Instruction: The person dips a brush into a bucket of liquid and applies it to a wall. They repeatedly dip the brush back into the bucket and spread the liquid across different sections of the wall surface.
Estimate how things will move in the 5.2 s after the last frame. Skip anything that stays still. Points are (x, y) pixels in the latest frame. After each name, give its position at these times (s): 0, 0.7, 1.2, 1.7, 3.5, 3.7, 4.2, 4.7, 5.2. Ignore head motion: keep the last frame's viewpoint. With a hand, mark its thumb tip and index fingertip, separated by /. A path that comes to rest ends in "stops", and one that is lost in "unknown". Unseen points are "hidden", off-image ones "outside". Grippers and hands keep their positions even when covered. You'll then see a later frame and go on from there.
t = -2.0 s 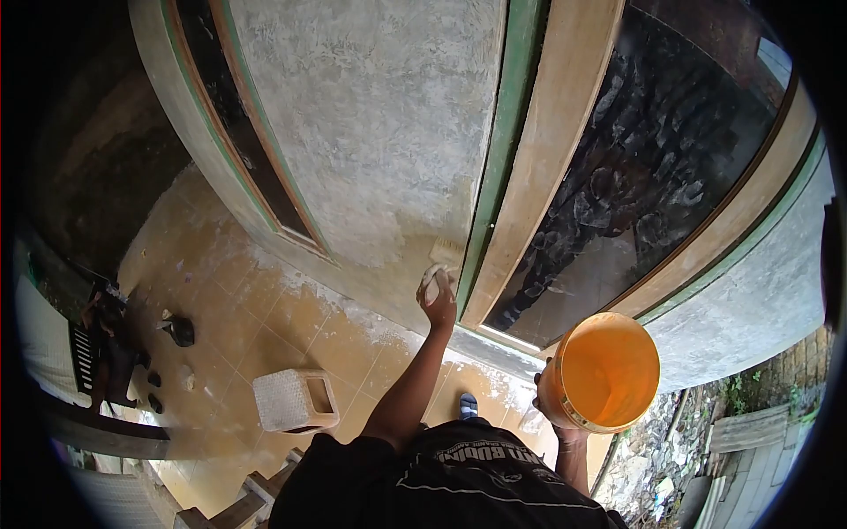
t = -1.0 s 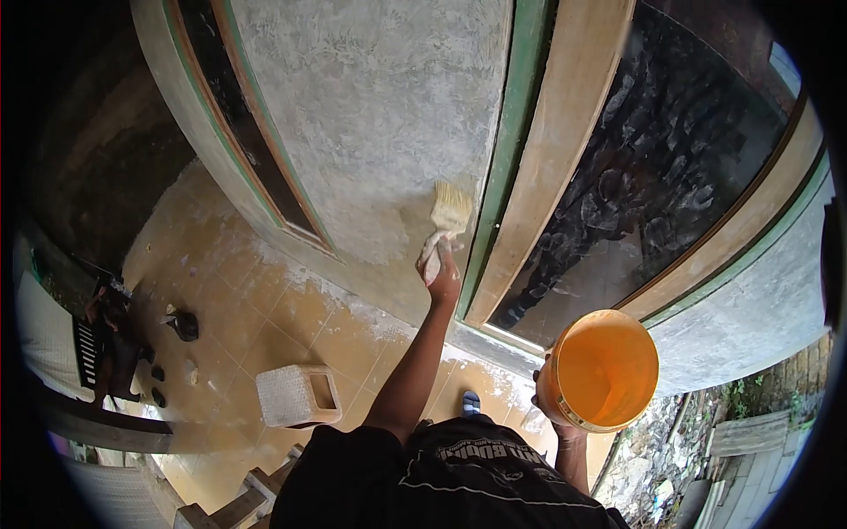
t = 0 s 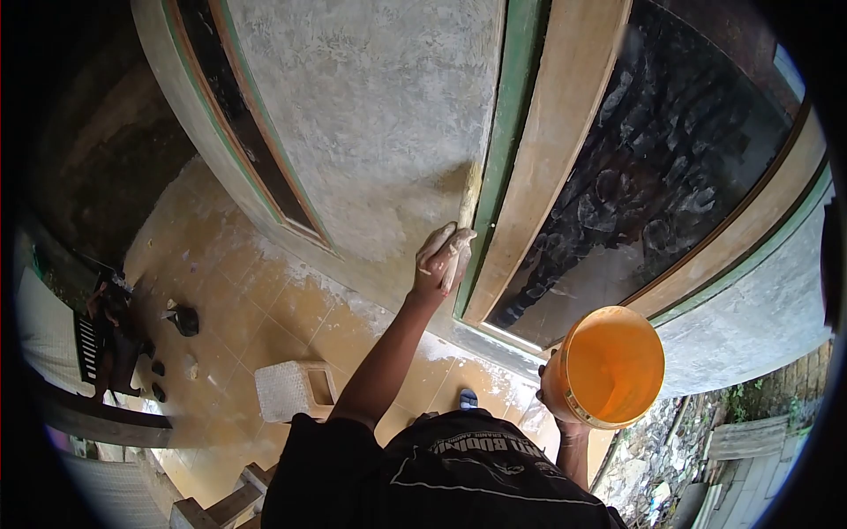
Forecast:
wide paint brush: (464, 221) (461, 278) (462, 262) (459, 251) (424, 259) (422, 236) (424, 259) (425, 260) (423, 206)
left hand: (461, 250)/(464, 240) (459, 292)/(465, 284) (458, 283)/(465, 273) (456, 273)/(459, 264) (423, 264)/(424, 258) (418, 242)/(420, 236) (420, 263)/(422, 258) (424, 271)/(426, 266) (415, 227)/(420, 220)
right hand: (600, 373)/(571, 354) (596, 380)/(570, 364) (602, 380)/(571, 362) (602, 376)/(570, 358) (602, 366)/(568, 349) (603, 362)/(569, 347) (602, 356)/(567, 340) (601, 354)/(564, 339) (606, 360)/(572, 346)

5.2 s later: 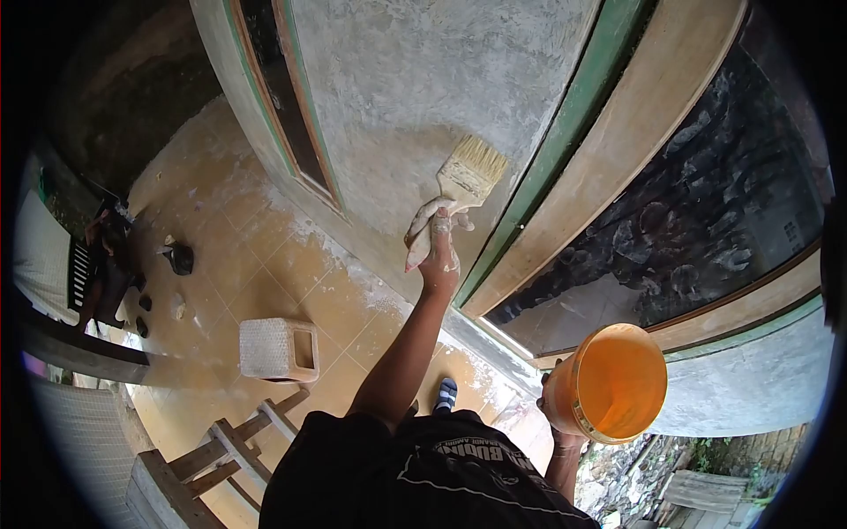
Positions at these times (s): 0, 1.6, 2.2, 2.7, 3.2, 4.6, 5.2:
wide paint brush: (458, 192) (562, 335) (586, 381) (518, 355) (557, 352) (480, 335) (401, 253)
orange plastic bucket: (607, 384) hidden hidden hidden (525, 360) (552, 356) (560, 324)
left hand: (445, 213)/(451, 206) (530, 333)/(541, 320) (598, 395)/(589, 374) (489, 328)/(498, 340) (546, 352)/(549, 356) (445, 309)/(459, 314) (379, 261)/(392, 255)

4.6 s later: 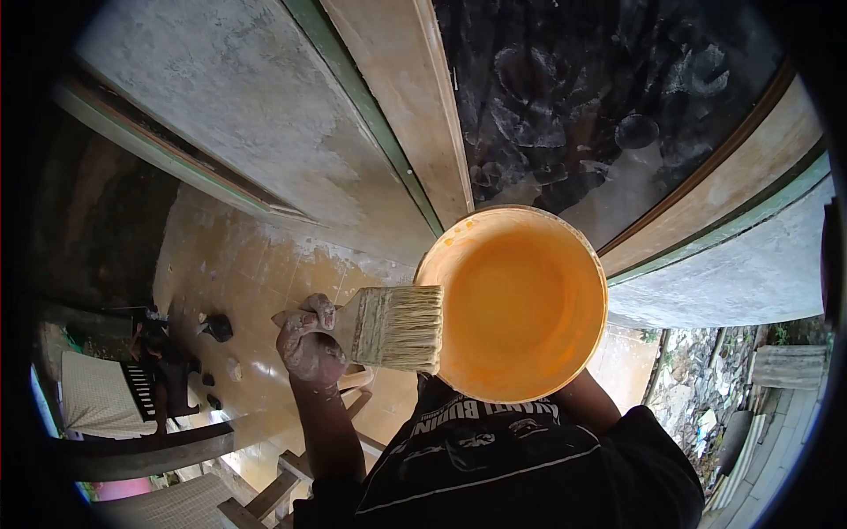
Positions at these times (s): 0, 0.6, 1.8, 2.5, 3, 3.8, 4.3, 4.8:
wide paint brush: (360, 327) (322, 255) (335, 212) (287, 186) (324, 205) (329, 197) (293, 183) (317, 194)
orange plastic bucket: (511, 304) (487, 269) (547, 286) (549, 282) (548, 279) (543, 284) (565, 282) (566, 283)
left hand: (304, 316)/(324, 315) (307, 272)/(316, 260) (328, 226)/(334, 220) (289, 209)/(294, 197) (323, 221)/(325, 212) (325, 224)/(326, 213) (297, 214)/(298, 199) (318, 222)/(321, 207)
right hand: (566, 303)/(516, 291) (502, 261)/(442, 264) (552, 289)/(505, 279) (550, 285)/(506, 276) (545, 289)/(508, 275) (546, 288)/(503, 279) (563, 288)/(521, 280) (561, 288)/(521, 277)

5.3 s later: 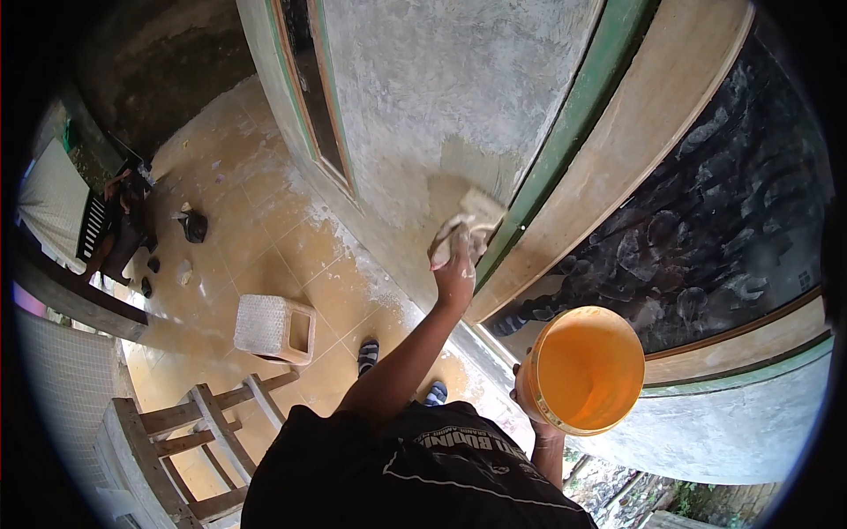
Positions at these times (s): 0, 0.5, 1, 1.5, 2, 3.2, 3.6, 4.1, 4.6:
wide paint brush: (472, 218) (471, 240) (486, 207) (498, 214) (503, 218) (442, 197) (437, 254) (505, 239) (577, 369)
orange plastic bucket: (584, 372) (585, 376) (582, 381) (578, 382) (576, 378) (587, 388) (583, 383) (576, 377) (538, 377)
left hand: (463, 233)/(466, 223) (462, 251)/(468, 244) (490, 243)/(497, 231) (496, 231)/(506, 224) (490, 232)/(498, 226) (425, 203)/(431, 197) (429, 250)/(433, 247) (434, 231)/(464, 232) (580, 390)/(588, 364)
right hand: (579, 377)/(553, 355) (587, 379)/(553, 355) (577, 385)/(552, 364) (579, 383)/(551, 361) (581, 383)/(548, 361) (585, 390)/(556, 370) (581, 386)/(552, 363) (594, 390)/(564, 362) (592, 367)/(570, 338)

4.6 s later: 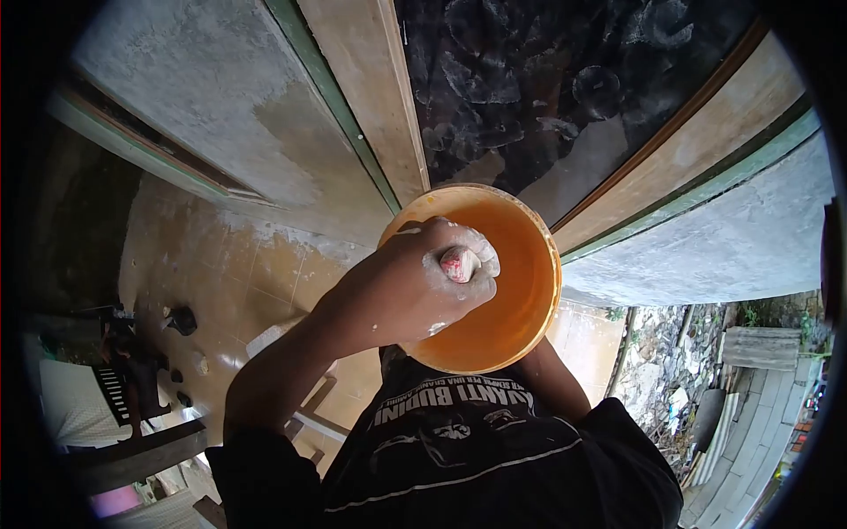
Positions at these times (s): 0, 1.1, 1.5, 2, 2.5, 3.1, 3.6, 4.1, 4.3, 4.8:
wide paint brush: (459, 264) (289, 274) (364, 271) (282, 294) (270, 322) (259, 279) (287, 221) (266, 188) (296, 222) (268, 184)
orange plastic bucket: (470, 279) hidden hidden hidden hidden hidden (357, 249) (341, 255) stops
left hand: (480, 289)/(476, 249) (249, 278)/(264, 271) (386, 286)/(375, 256) (224, 297)/(245, 286) (227, 328)/(242, 316) (243, 295)/(252, 284) (286, 226)/(288, 220) (264, 207)/(266, 198) (297, 226)/(299, 219) (267, 207)/(271, 198)

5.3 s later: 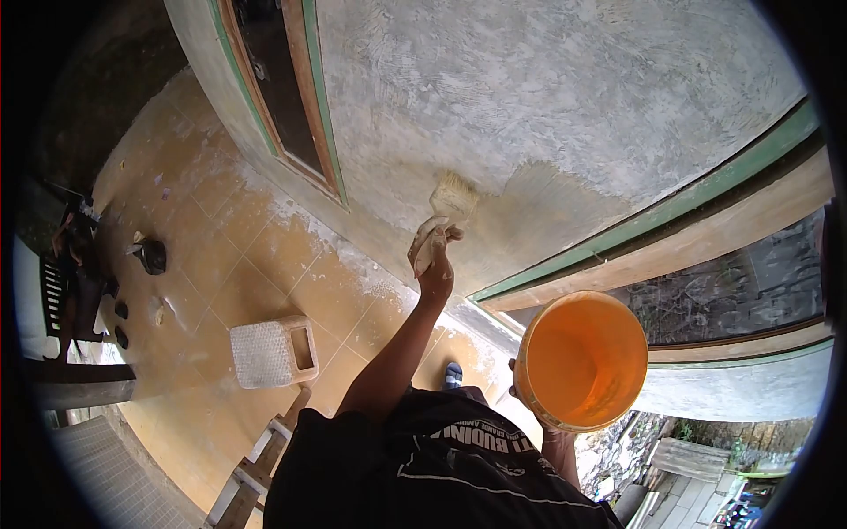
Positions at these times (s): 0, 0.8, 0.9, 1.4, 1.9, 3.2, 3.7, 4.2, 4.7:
wide paint brush: (446, 212) (448, 237) (438, 248) (466, 207) (424, 219) (428, 216) (447, 238) (442, 261) (482, 212)
left hand: (441, 235)/(448, 225) (449, 256)/(450, 250) (439, 260)/(440, 256) (452, 237)/(456, 231) (417, 226)/(423, 221) (422, 239)/(428, 234) (444, 248)/(449, 243) (445, 261)/(449, 258) (463, 241)/(471, 236)
right hand: (594, 368)/(553, 341) (594, 351)/(550, 330) (598, 352)/(553, 327) (590, 350)/(552, 328) (595, 363)/(558, 339) (590, 361)/(549, 334) (588, 362)/(557, 339) (596, 363)/(558, 341) (593, 375)/(567, 346)

